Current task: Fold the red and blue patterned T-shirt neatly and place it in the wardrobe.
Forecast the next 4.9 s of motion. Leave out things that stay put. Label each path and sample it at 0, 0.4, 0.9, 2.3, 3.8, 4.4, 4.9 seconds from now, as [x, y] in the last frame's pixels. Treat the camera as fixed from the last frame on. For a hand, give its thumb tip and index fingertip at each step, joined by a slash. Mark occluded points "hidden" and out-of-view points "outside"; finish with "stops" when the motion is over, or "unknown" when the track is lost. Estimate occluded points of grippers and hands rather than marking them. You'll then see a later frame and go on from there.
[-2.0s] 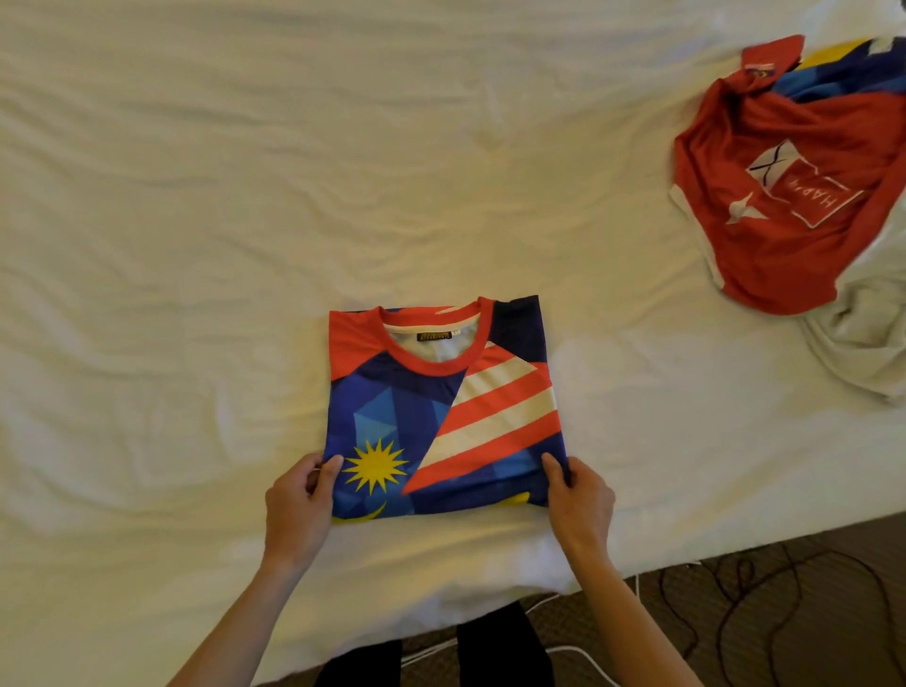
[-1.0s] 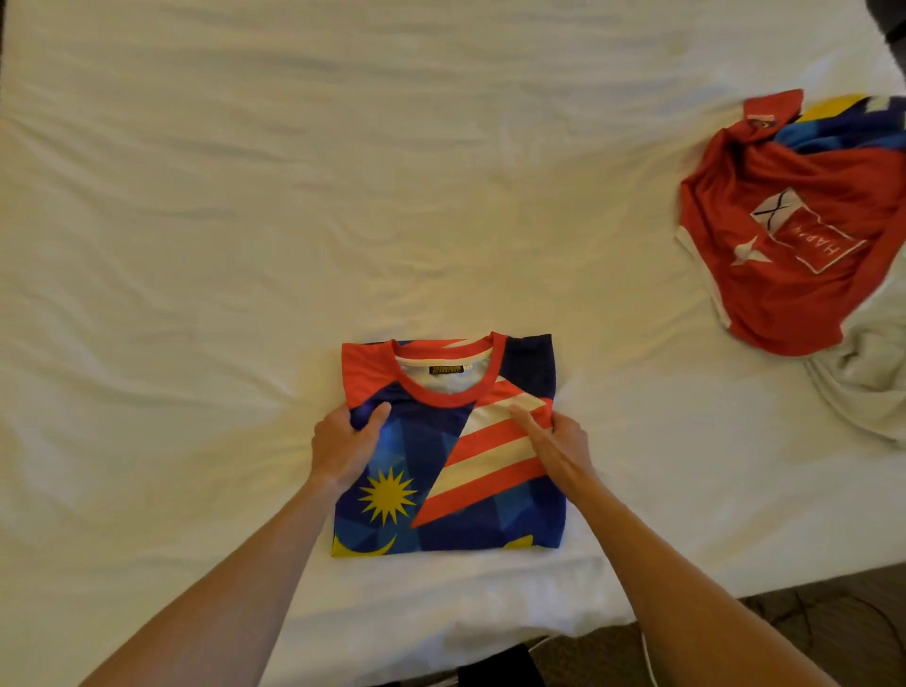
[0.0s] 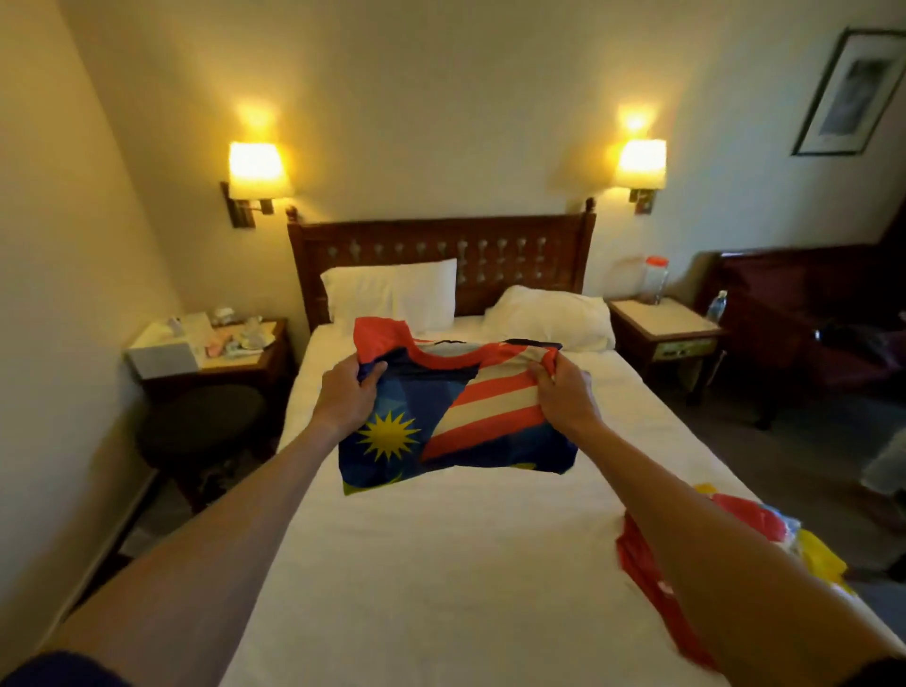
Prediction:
red and blue flag-patterned T-shirt: [456, 408] [435, 297] outside hidden hidden hidden hidden
left hand: [382, 361]/[378, 374] [321, 223]/[319, 240] outside unknown
right hand: [540, 355]/[532, 361] [542, 218]/[535, 227] [133, 207]/[163, 221] unknown

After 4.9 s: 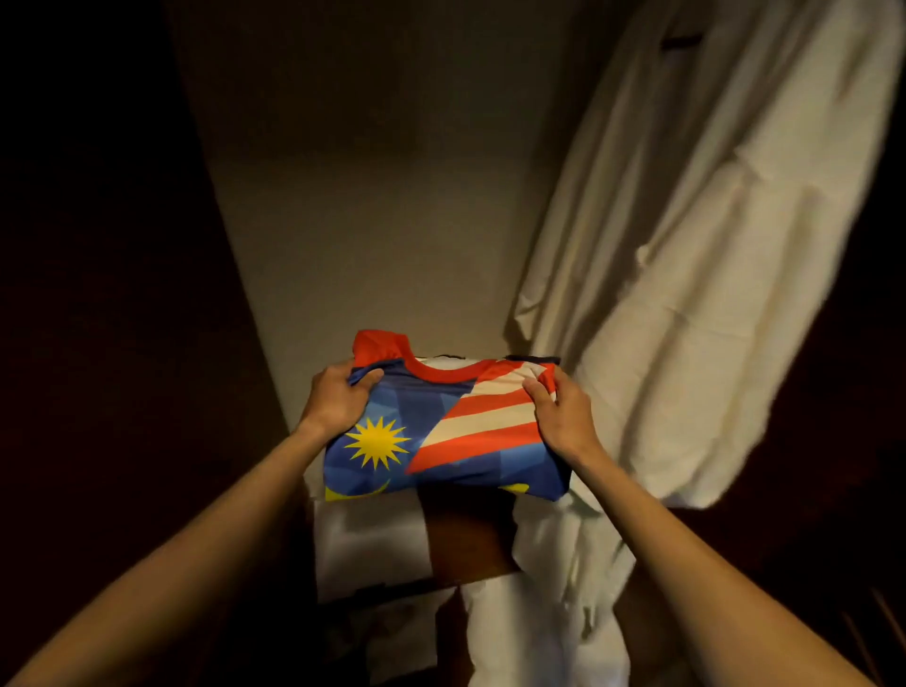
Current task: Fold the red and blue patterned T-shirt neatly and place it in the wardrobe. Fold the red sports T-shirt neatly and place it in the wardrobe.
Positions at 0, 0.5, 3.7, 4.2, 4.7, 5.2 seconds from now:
red and blue flag-patterned T-shirt: [449, 426] [397, 522] hidden [369, 535] stops
left hand: [379, 371]/[377, 376] [344, 514]/[344, 520] unknown
right hand: [528, 379]/[536, 400] [442, 480]/[439, 483] unknown

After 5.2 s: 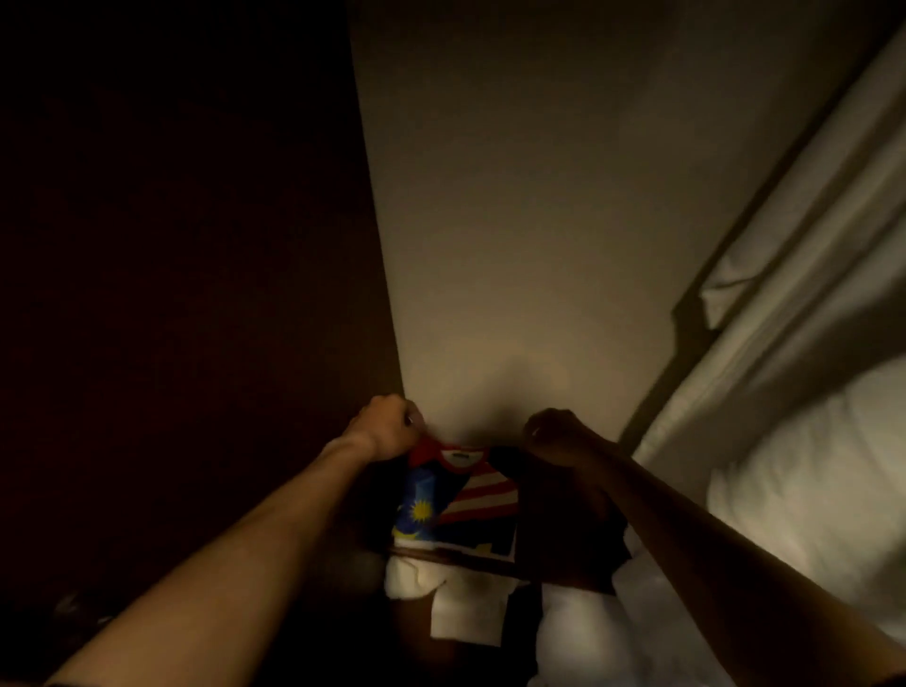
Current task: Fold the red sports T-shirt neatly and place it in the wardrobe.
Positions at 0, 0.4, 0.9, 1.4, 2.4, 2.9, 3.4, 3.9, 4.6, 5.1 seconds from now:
left hand: [420, 427]/[422, 430] [305, 492]/[318, 480] outside unknown
right hand: [527, 439]/[534, 448] [511, 485]/[517, 467] outside unknown

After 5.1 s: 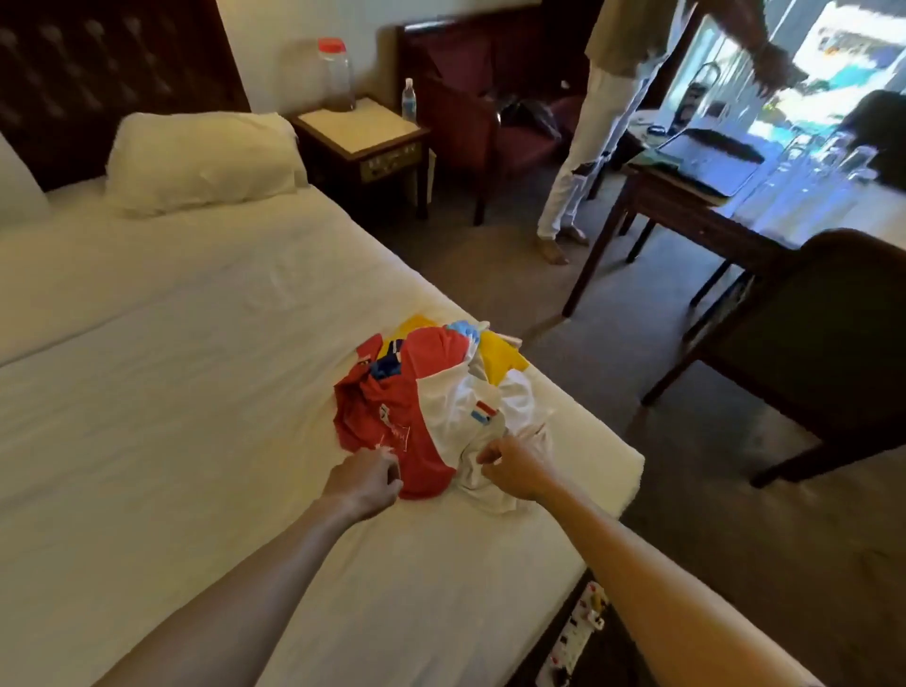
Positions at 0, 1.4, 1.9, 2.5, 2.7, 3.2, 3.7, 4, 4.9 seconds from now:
red Harapan sports T-shirt: [413, 408] [310, 370] outside outside outside outside outside outside outside
left hand: [398, 481]/[397, 488] [141, 245]/[169, 255] unknown
right hand: [484, 467]/[483, 470] [221, 250]/[235, 234] unknown

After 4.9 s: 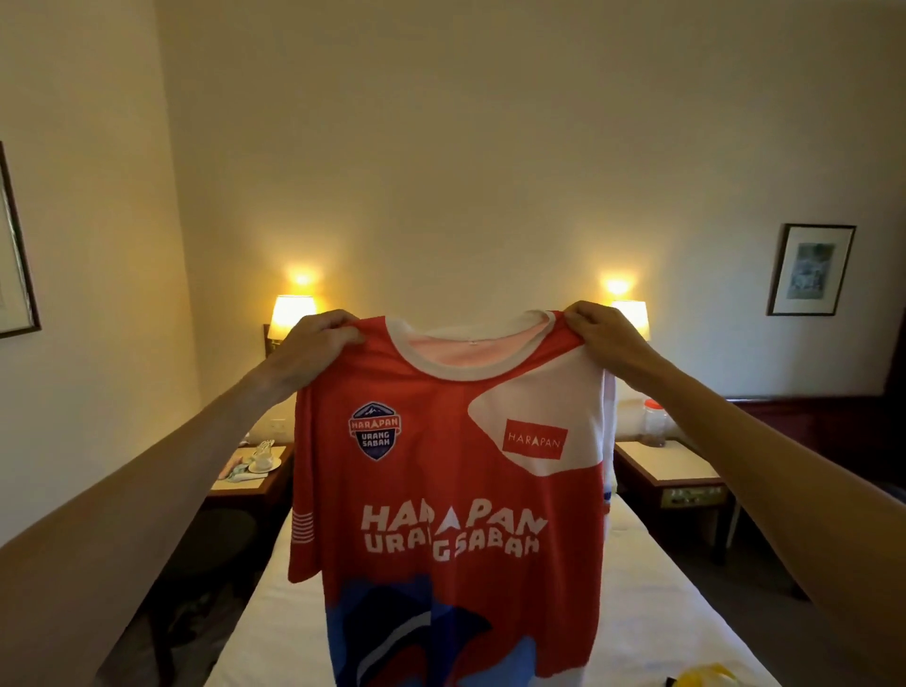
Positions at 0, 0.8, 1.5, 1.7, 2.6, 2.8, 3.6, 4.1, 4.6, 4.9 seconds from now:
red Harapan sports T-shirt: [457, 531] [449, 588] [357, 563] [308, 574] outside outside outside outside outside outside
left hand: [366, 332]/[373, 340] [359, 397]/[353, 417] [226, 418]/[244, 415] [257, 459]/[274, 452] outside outside outside outside outside outside
right hand: [568, 311]/[556, 327] [561, 399]/[561, 412] [439, 401]/[431, 397] [436, 401]/[427, 417] outside outside outside outside outside outside

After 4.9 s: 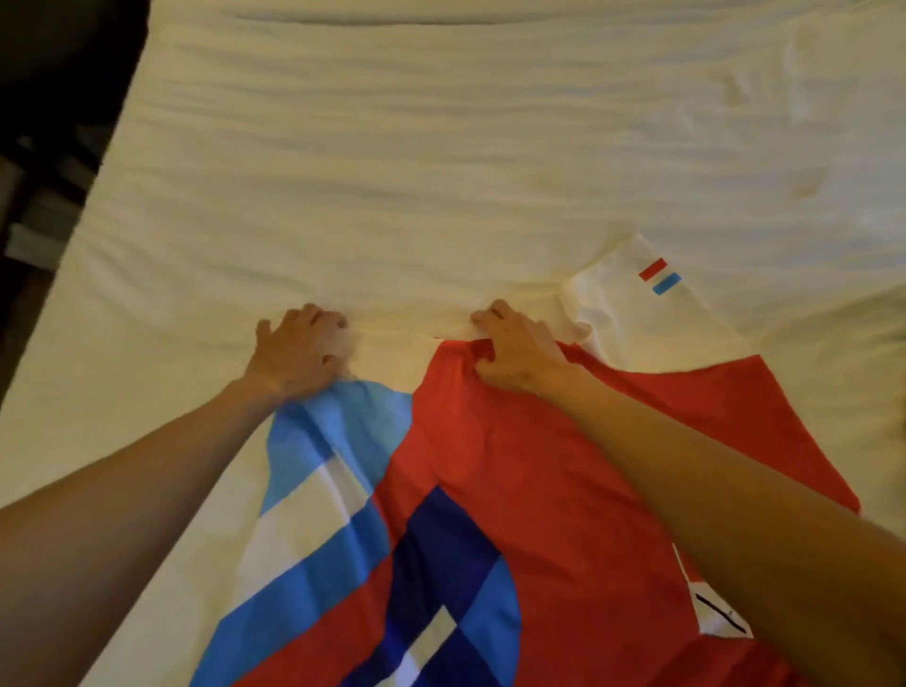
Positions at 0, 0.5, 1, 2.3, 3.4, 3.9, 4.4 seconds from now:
red Harapan sports T-shirt: [510, 538] [479, 497] [462, 513] [415, 550] [464, 628] [485, 573] [474, 534]
left hand: [331, 356]/[337, 328] [273, 306]/[265, 333] [273, 453]/[277, 463] outside outside outside/[634, 653] [581, 425]/[572, 376]
right hand: [480, 362]/[475, 320] [458, 324]/[454, 289] [293, 364]/[234, 356] [181, 487]/[137, 462] outside [829, 655]/[875, 621] [656, 313]/[702, 280]

